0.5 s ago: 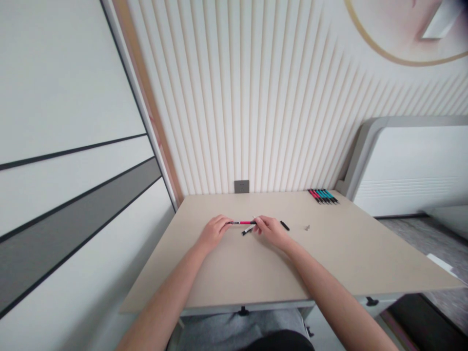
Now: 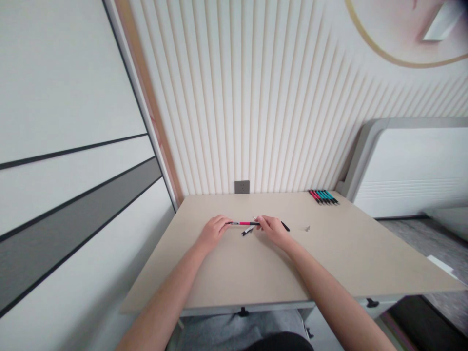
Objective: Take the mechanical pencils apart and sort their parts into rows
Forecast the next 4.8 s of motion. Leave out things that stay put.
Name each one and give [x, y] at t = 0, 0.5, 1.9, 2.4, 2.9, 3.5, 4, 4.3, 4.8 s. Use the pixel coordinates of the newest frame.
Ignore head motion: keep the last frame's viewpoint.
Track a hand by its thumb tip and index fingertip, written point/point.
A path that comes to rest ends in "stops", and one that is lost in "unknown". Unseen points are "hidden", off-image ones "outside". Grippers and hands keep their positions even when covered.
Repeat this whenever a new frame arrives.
black pencil grip: [254, 223] [252, 222] [248, 214] [252, 220] [251, 218] [253, 221] [255, 224] stops
silver cone tip: [306, 230] [306, 230] hidden [306, 225] [268, 218] [261, 221] [262, 223] [263, 223] [266, 225]
right hand: [258, 219]/[256, 227] [257, 224]/[257, 230] [287, 215]/[285, 215] [308, 226]/[306, 227] [269, 214]/[268, 217] [262, 222]/[261, 220] [262, 224]/[259, 224] [262, 225]/[261, 225] [266, 219]/[263, 231]

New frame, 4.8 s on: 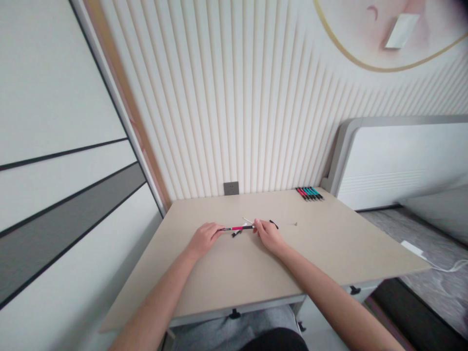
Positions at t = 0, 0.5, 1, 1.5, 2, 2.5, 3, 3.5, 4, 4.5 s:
right hand: [254, 221]/[253, 233] [255, 223]/[255, 238] [253, 229]/[253, 235] [251, 231]/[249, 232] [251, 231]/[248, 230] [253, 228]/[250, 228] [253, 226]/[251, 226] [252, 226]/[249, 225] [253, 226]/[249, 224] [251, 229]/[247, 228]

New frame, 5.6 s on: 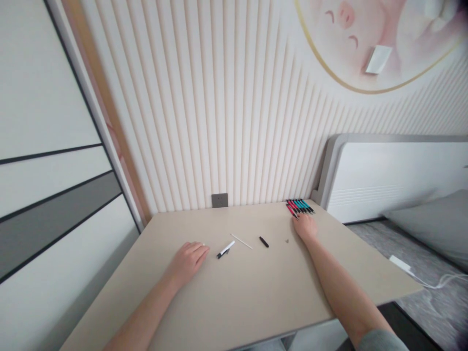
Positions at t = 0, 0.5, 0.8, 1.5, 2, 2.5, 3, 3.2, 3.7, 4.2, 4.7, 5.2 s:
white pencil barrel: [226, 250] [226, 250] [226, 250] [226, 250] [226, 250] [226, 250] [226, 249] [215, 249] [220, 251] [222, 258] [222, 249] [208, 234]
left hand: [206, 252]/[209, 253] [207, 251]/[209, 253] [207, 251]/[209, 253] [207, 252]/[210, 253] [189, 241]/[191, 238] [203, 255]/[214, 250] [216, 266]/[225, 259] [213, 259]/[214, 256] [210, 255]/[216, 253] [215, 263]/[219, 260] [211, 256]/[215, 253] [201, 244]/[204, 243]
right hand: [295, 218]/[297, 219] [296, 219]/[294, 216] [297, 217]/[295, 220] [297, 213]/[297, 215] [297, 210]/[296, 208] [245, 238]/[244, 239] [259, 235]/[257, 236] [257, 237]/[255, 239] [245, 246]/[241, 244] [232, 264]/[227, 262] [235, 252]/[231, 249] [233, 256]/[230, 256]

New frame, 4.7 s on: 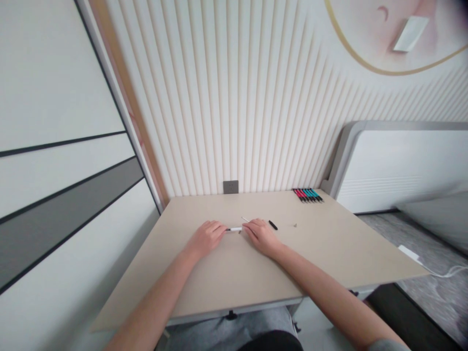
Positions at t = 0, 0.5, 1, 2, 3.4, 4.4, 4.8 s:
white pencil barrel: [233, 229] [220, 216] [216, 217] [233, 234] [240, 230] [238, 233] [237, 234]
left hand: [225, 233]/[228, 231] [215, 223]/[218, 222] [217, 221]/[219, 222] [228, 237]/[227, 236] [221, 228]/[222, 226] [235, 236]/[236, 238] [235, 234]/[235, 237]
right hand: [246, 230]/[242, 229] [243, 235]/[240, 235] [245, 237]/[244, 238] [241, 240]/[238, 235] [245, 233]/[244, 232] [240, 237]/[237, 234] [240, 237]/[237, 236]

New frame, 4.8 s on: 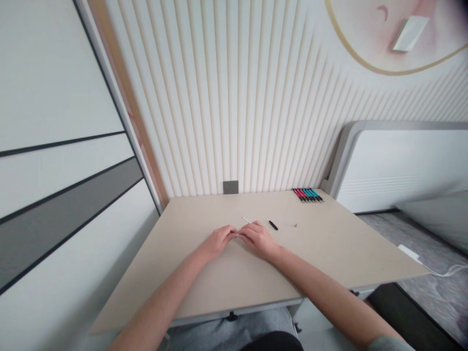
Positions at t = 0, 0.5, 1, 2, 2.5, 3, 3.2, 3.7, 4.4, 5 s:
white pencil barrel: [238, 234] [237, 231] [235, 226] [233, 230] [230, 228] [231, 227] [232, 227] [232, 229] [232, 231] [229, 228]
thin white inner tube: [245, 219] [245, 219] [245, 219] [251, 224] [259, 215] [247, 224] [244, 226] [243, 229] [244, 232] [243, 227]
left hand: [236, 234]/[236, 237] [234, 235]/[239, 232] [231, 232]/[234, 230] [230, 233]/[231, 233] [226, 230]/[229, 229] stops
right hand: [241, 237]/[237, 236] [245, 231]/[241, 233] [248, 226]/[246, 227] [257, 224]/[257, 228] [261, 219]/[253, 215] [253, 227]/[251, 227] [251, 230]/[249, 229] [245, 236]/[240, 224] [247, 234]/[245, 233] [251, 228]/[249, 230]

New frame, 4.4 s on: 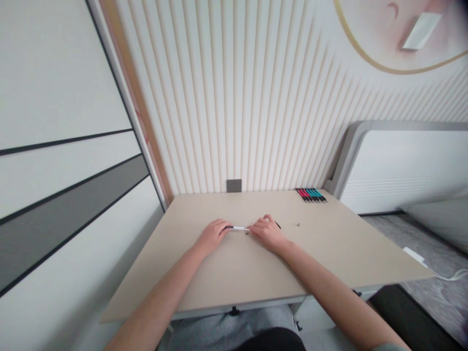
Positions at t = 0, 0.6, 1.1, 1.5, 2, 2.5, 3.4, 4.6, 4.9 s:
white pencil barrel: [235, 228] [232, 225] [232, 227] [228, 220] [227, 222] [228, 224] stops
thin white inner tube: [246, 229] [246, 224] [245, 227] [242, 219] [241, 223] [243, 224] stops
black pencil grip: [278, 225] [278, 225] [278, 225] [278, 225] hidden hidden hidden [259, 224] [256, 228]
small metal spring: [247, 233] [247, 233] [247, 233] [247, 233] [252, 226] [253, 223] [249, 228] stops
left hand: [231, 229]/[233, 228] [229, 227]/[231, 227] [229, 228]/[231, 229] [224, 223]/[226, 223] [223, 224]/[225, 223] [225, 226]/[227, 225] stops
right hand: [250, 232]/[247, 230] [254, 226]/[251, 228] [252, 228]/[248, 229] [251, 230]/[248, 225] [255, 227]/[253, 229] [256, 224]/[255, 226] [252, 228]/[251, 230] stops

